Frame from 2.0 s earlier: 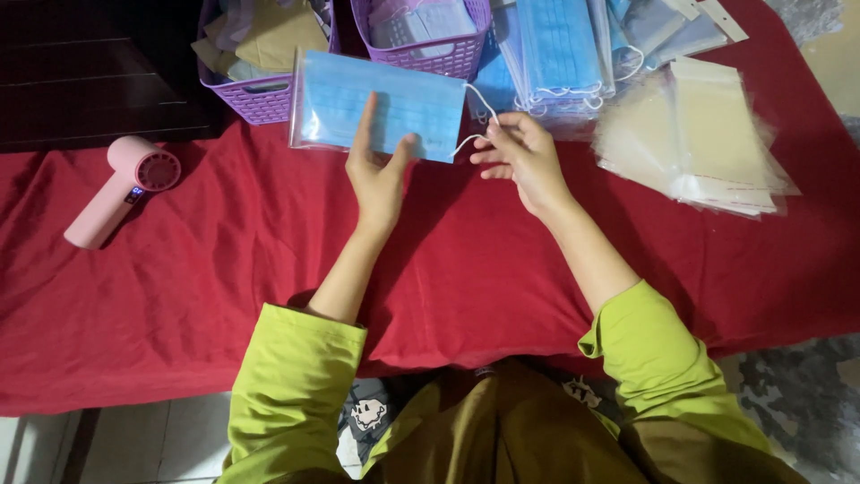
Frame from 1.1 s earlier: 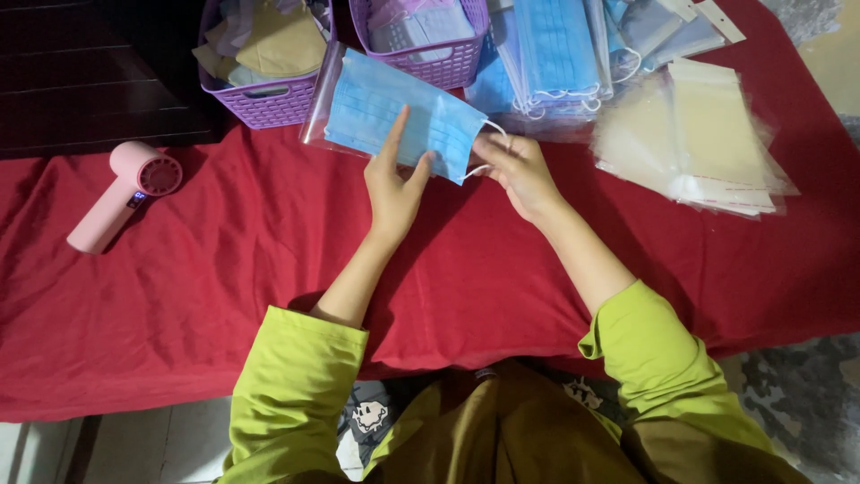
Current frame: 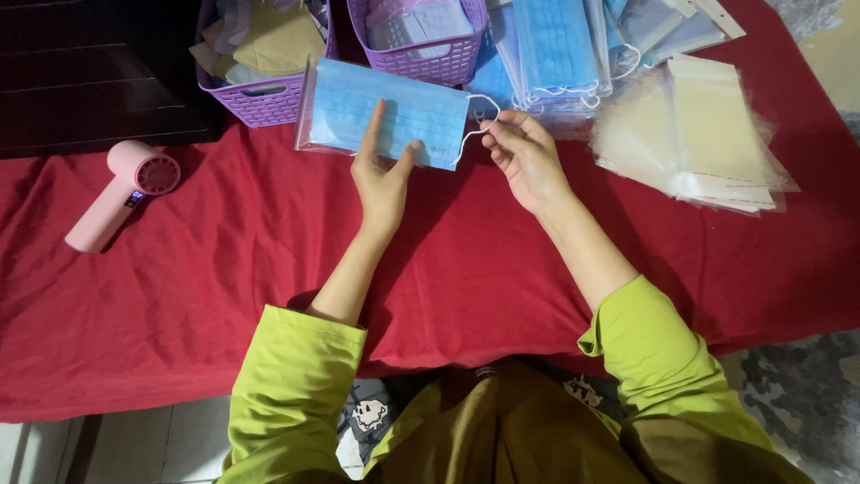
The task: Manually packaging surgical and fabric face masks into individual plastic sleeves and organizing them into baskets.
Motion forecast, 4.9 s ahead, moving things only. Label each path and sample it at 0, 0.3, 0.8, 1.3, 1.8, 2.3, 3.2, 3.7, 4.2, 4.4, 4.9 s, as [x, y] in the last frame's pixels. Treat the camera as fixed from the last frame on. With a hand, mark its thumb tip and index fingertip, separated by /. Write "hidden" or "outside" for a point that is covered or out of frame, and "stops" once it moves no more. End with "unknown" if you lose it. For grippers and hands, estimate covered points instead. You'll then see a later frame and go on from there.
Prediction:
blue mask in clear plastic sleeve: [387, 113] [389, 113] [403, 116] [404, 114] [411, 115] [410, 115] [391, 109] [404, 107] [418, 105] [427, 111] [411, 102]
left hand: [415, 146]/[378, 102] [415, 141]/[377, 99] [431, 152]/[398, 105] [424, 156]/[403, 112] [445, 161]/[391, 100] [467, 186]/[467, 150] [448, 163]/[441, 129] [458, 178]/[458, 142] [463, 185]/[466, 143] [465, 193]/[472, 154] [452, 185]/[454, 138]
right hand: [494, 125]/[499, 118] [476, 147]/[479, 123] [474, 147]/[475, 140] [462, 152]/[465, 144] [459, 148]/[470, 130] [469, 155]/[470, 143] [481, 131]/[459, 133] [474, 151]/[472, 149] [479, 145]/[484, 142] [489, 145]/[498, 160] [468, 154]/[467, 152]

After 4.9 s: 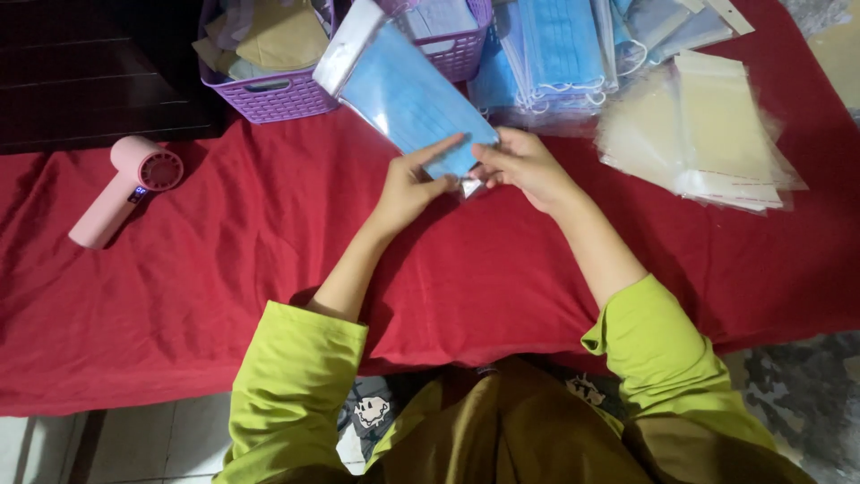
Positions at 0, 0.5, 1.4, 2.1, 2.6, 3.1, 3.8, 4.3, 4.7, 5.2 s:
blue mask in clear plastic sleeve: [413, 98] [565, 36] [560, 51] stops
blue surgical mask: hidden hidden hidden hidden outside [471, 178] [453, 193] stops
clear plastic sleeve with white header: [722, 121] [722, 121] [722, 121] [722, 121] [722, 121] [719, 119] [722, 118] [432, 131] [397, 141] [412, 159]
left hand: [454, 182]/[455, 135] [417, 26]/[434, 13] [434, 49]/[418, 40] [424, 31]/[401, 30] [439, 1]/outside [451, 194]/[459, 160] [451, 172]/[453, 158] [475, 192]/[451, 139] [410, 144]/[401, 127] [389, 128]/[405, 154]
right hand: [470, 151]/[469, 149] [598, 71]/[625, 69] [582, 83]/[608, 63] [585, 82]/[600, 68] [704, 100]/[725, 89] [701, 131]/[700, 130] [714, 87]/[719, 89] [460, 158]/[438, 165] [473, 164]/[498, 144] [467, 174]/[472, 140]

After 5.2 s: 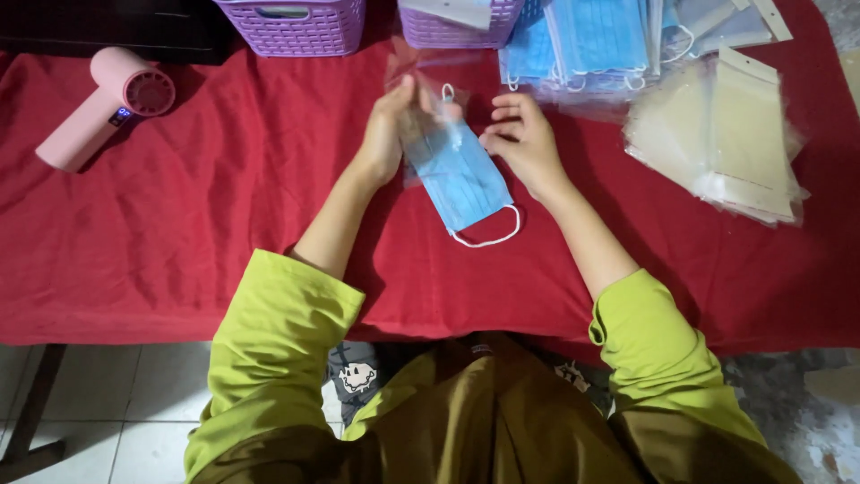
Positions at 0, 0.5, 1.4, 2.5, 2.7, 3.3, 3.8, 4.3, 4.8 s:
blue surgical mask: [458, 172] [461, 170] [465, 171] [515, 155] [519, 164] [512, 173] [510, 169] [519, 156] [516, 170]
clear plastic sleeve with white header: [433, 114] [449, 116] [470, 115] [456, 102] [406, 80] [433, 101] [430, 98] [424, 88] [446, 81]
left hand: [411, 77]/[424, 109] [443, 110]/[442, 114] [462, 132]/[457, 135] [440, 100]/[457, 94] [377, 79]/[403, 68] [455, 107]/[424, 60] [443, 99]/[410, 54] [434, 92]/[396, 48] [454, 104]/[415, 43]
right hand: [483, 141]/[494, 106] [464, 156]/[478, 130] [466, 151]/[489, 113] [514, 102]/[526, 82] [509, 118]/[518, 79] [497, 113]/[488, 109] [494, 120]/[489, 106] [503, 112]/[529, 84] [485, 126]/[490, 126]

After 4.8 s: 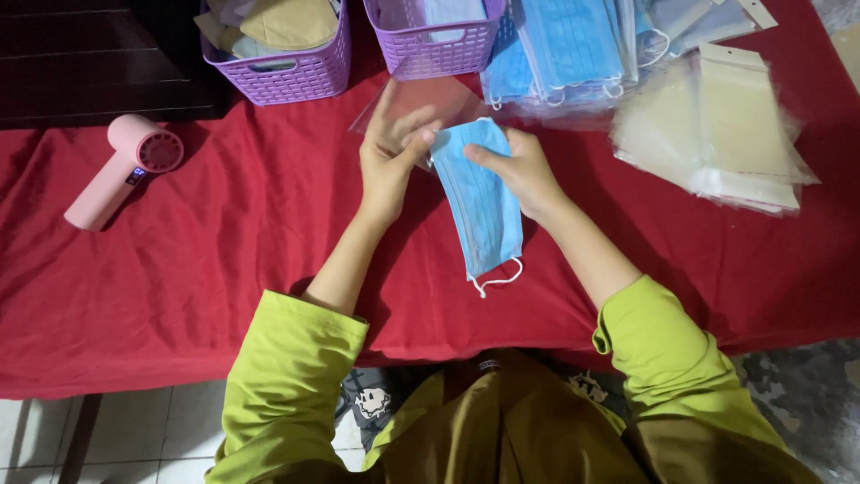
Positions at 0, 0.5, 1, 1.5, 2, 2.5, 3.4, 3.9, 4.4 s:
blue surgical mask: [480, 196] [474, 213] [475, 207] [475, 196] [446, 152] [448, 133] [394, 102] [384, 103] [401, 108]
clear plastic sleeve with white header: [417, 114] [426, 114] [428, 118] [416, 112] [395, 106] [429, 111] [383, 99] [374, 100] [390, 103]
left hand: [431, 133]/[391, 80] [445, 150]/[415, 86] [447, 152]/[421, 90] [442, 147]/[418, 85] [407, 122]/[361, 73] [447, 149]/[433, 130] [419, 130]/[407, 124] [411, 123]/[399, 115] [424, 128]/[412, 119]
right hand: [466, 149]/[472, 148] [477, 129]/[455, 156] [475, 133]/[493, 162] [473, 141]/[477, 151] [471, 158]/[480, 163] [479, 134]/[499, 122] [489, 122]/[487, 123] [480, 146]/[481, 125] [477, 146]/[495, 124]

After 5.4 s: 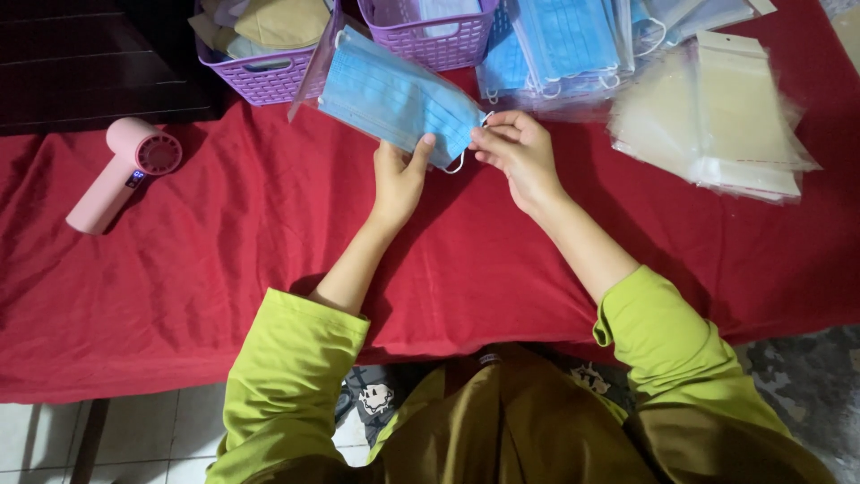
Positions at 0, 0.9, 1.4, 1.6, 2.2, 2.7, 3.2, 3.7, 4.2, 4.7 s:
blue surgical mask: [399, 98] [405, 103] [417, 102] [417, 91] [414, 96] [406, 97] [410, 103] [445, 84] [590, 16] [580, 21]
clear plastic sleeve with white header: [387, 94] [395, 97] [408, 94] [409, 84] [402, 88] [395, 88] [401, 97] [434, 77] [589, 16] [580, 20]
left hand: [429, 142]/[418, 142] [434, 135]/[423, 129] [447, 143]/[438, 127] [457, 156]/[451, 143] [456, 145]/[455, 136] [460, 154]/[457, 134] [463, 151]/[457, 133] [466, 165]/[453, 133] [446, 3]/outside [468, 17]/outside
right hand: [474, 129]/[490, 121] [455, 143]/[455, 128] [458, 151]/[457, 141] [455, 141]/[452, 131] [459, 146]/[458, 138] [453, 144]/[455, 132] [468, 139]/[492, 124] [488, 122]/[493, 116] [584, 69]/[614, 38] [616, 60]/[638, 49]

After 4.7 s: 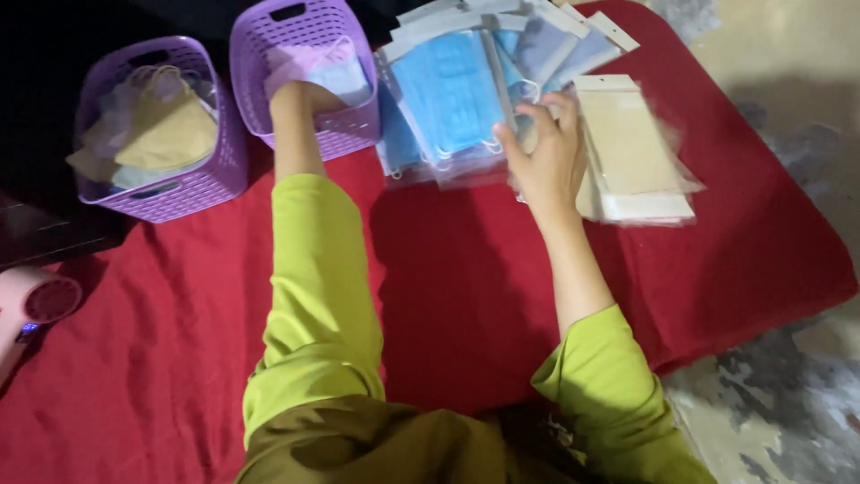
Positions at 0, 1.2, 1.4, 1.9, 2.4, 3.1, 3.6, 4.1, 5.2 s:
blue surgical mask: hidden [325, 157] [366, 268] [347, 302] [347, 302] [347, 302] [347, 302] [347, 302] [347, 276]
clear plastic sleeve with white header: [628, 140] [531, 106] [420, 158] [369, 216] [346, 213] [339, 210] [325, 216] [345, 191] [284, 182]
left hand: [361, 100]/[330, 68] [351, 208]/[351, 177] [434, 272]/[410, 260] [403, 249]/[385, 201] [372, 225]/[356, 194] [362, 223]/[348, 196] [357, 219]/[343, 191] [368, 223]/[358, 195] [279, 209]/[271, 198]
right hand: [500, 126]/[518, 112] [519, 116]/[543, 74] [451, 158]/[458, 108] [397, 201]/[408, 161] [391, 213]/[405, 164] [393, 202]/[402, 178] [374, 234]/[377, 229] [399, 202]/[398, 197] [388, 230]/[420, 230]

